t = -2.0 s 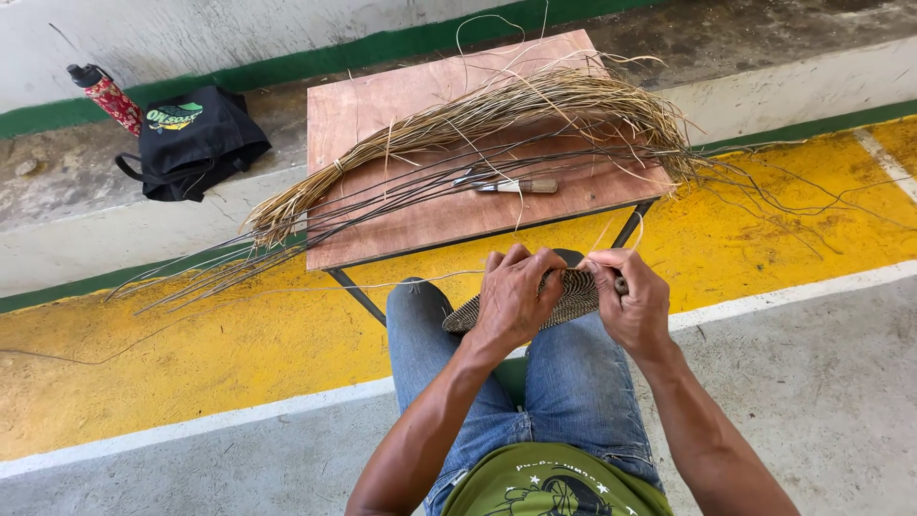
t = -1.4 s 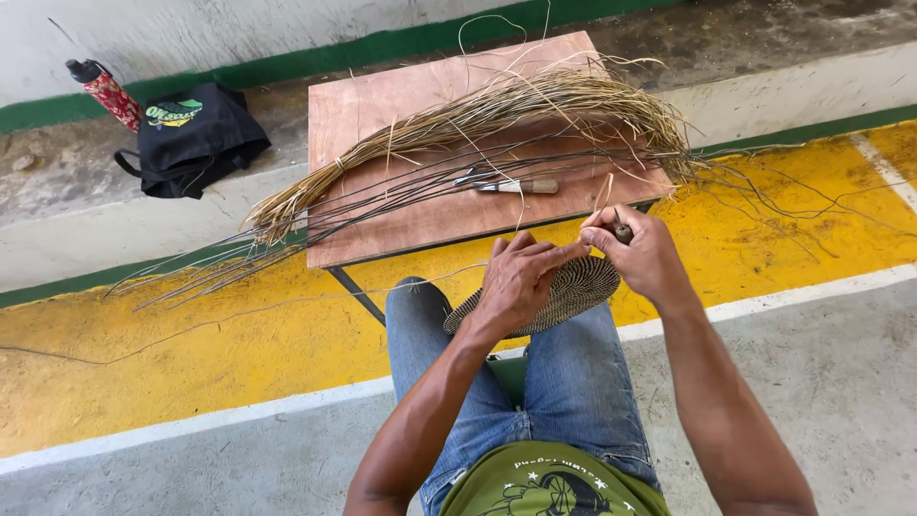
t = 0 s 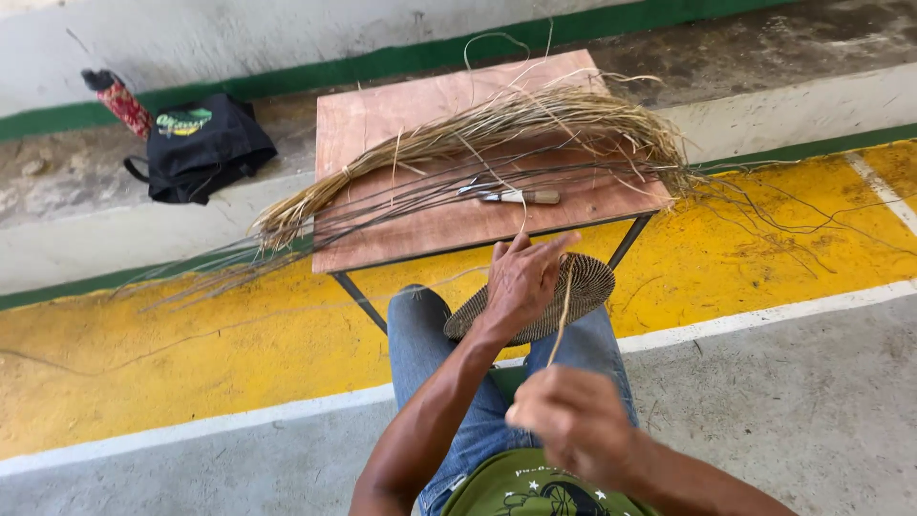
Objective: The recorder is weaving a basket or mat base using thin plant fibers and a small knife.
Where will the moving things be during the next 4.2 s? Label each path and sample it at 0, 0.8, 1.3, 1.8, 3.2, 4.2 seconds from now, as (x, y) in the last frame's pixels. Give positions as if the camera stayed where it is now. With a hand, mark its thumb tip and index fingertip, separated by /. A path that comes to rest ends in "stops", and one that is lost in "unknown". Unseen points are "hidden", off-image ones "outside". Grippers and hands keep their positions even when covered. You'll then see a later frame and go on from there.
thin pale weaving fiber strip: (562, 318) (581, 284) (577, 288) (583, 273) (578, 233) (569, 262)
left hand: (555, 262)/(574, 235) (556, 275)/(557, 265) (559, 277)/(559, 265) (557, 272)/(559, 262) (560, 266)/(574, 250) (559, 277)/(566, 264)
right hand: (526, 414)/(523, 410) (587, 251)/(586, 246) (584, 261)/(580, 255) (584, 267)/(589, 256) (576, 280)/(578, 274) (612, 234)/(612, 214)

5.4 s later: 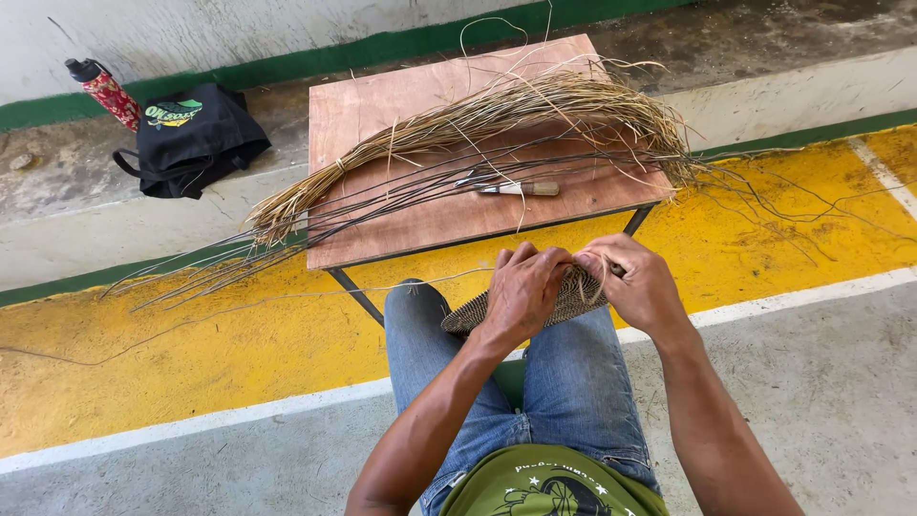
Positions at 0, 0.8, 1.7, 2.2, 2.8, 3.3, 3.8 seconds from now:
small awl tool with brown and blue handle: (616, 268) (622, 248) (684, 302) (734, 320) (636, 269) (623, 261) (615, 269)
thin pale weaving fiber strip: (593, 291) (599, 223) hidden hidden (575, 286) (594, 294) (595, 299)
left hand: (568, 270)/(570, 262) (572, 276)/(590, 257) (570, 265)/(585, 249) (570, 264)/(580, 254) (568, 274)/(576, 259) (560, 279)/(567, 268) (560, 284)/(573, 271)
right hand: (582, 260)/(580, 254) (590, 247)/(593, 247) (653, 268)/(662, 258) (711, 275)/(726, 273) (596, 267)/(590, 249) (590, 249)/(588, 244) (582, 265)/(581, 259)

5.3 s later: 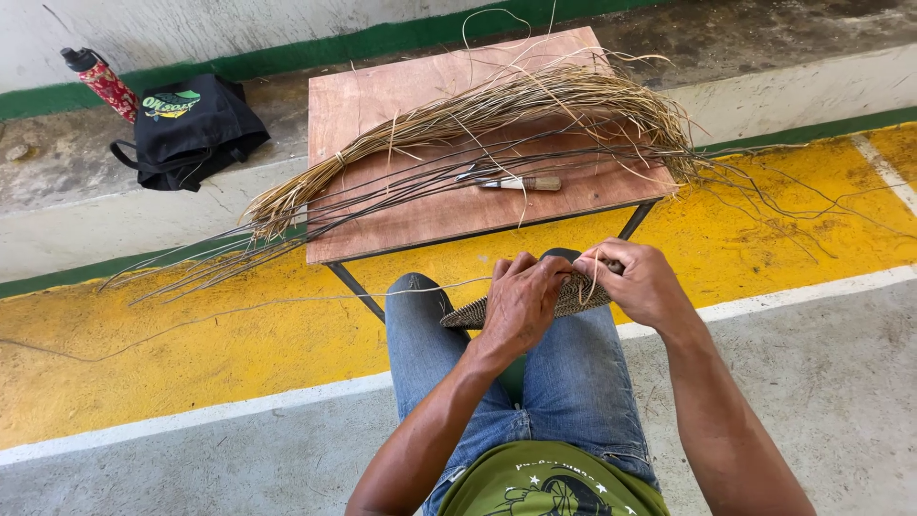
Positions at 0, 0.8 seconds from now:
thin pale weaving fiber strip: (590, 290) (593, 252)
right hand: (582, 265)/(585, 269) (590, 262)/(598, 256)

